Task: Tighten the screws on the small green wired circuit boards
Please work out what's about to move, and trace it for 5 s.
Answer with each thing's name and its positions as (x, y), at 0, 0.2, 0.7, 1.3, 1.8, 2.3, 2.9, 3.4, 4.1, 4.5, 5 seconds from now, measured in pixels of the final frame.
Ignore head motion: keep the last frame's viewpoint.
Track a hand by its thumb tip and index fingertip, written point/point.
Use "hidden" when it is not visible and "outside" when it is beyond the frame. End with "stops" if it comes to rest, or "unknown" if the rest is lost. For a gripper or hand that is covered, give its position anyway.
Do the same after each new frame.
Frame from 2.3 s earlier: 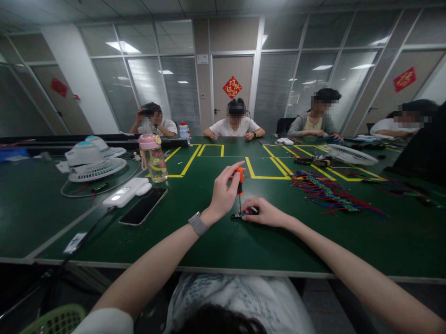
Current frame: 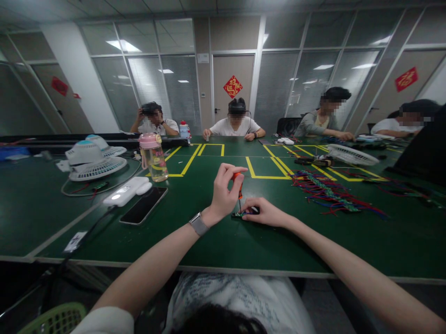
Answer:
left hand: (242, 174)/(248, 172) (242, 176)/(250, 172) (246, 176)/(249, 172) (242, 176)/(249, 168) (241, 174)/(247, 164) (241, 174)/(247, 163) (245, 176)/(249, 166) (246, 177)/(251, 168) stops

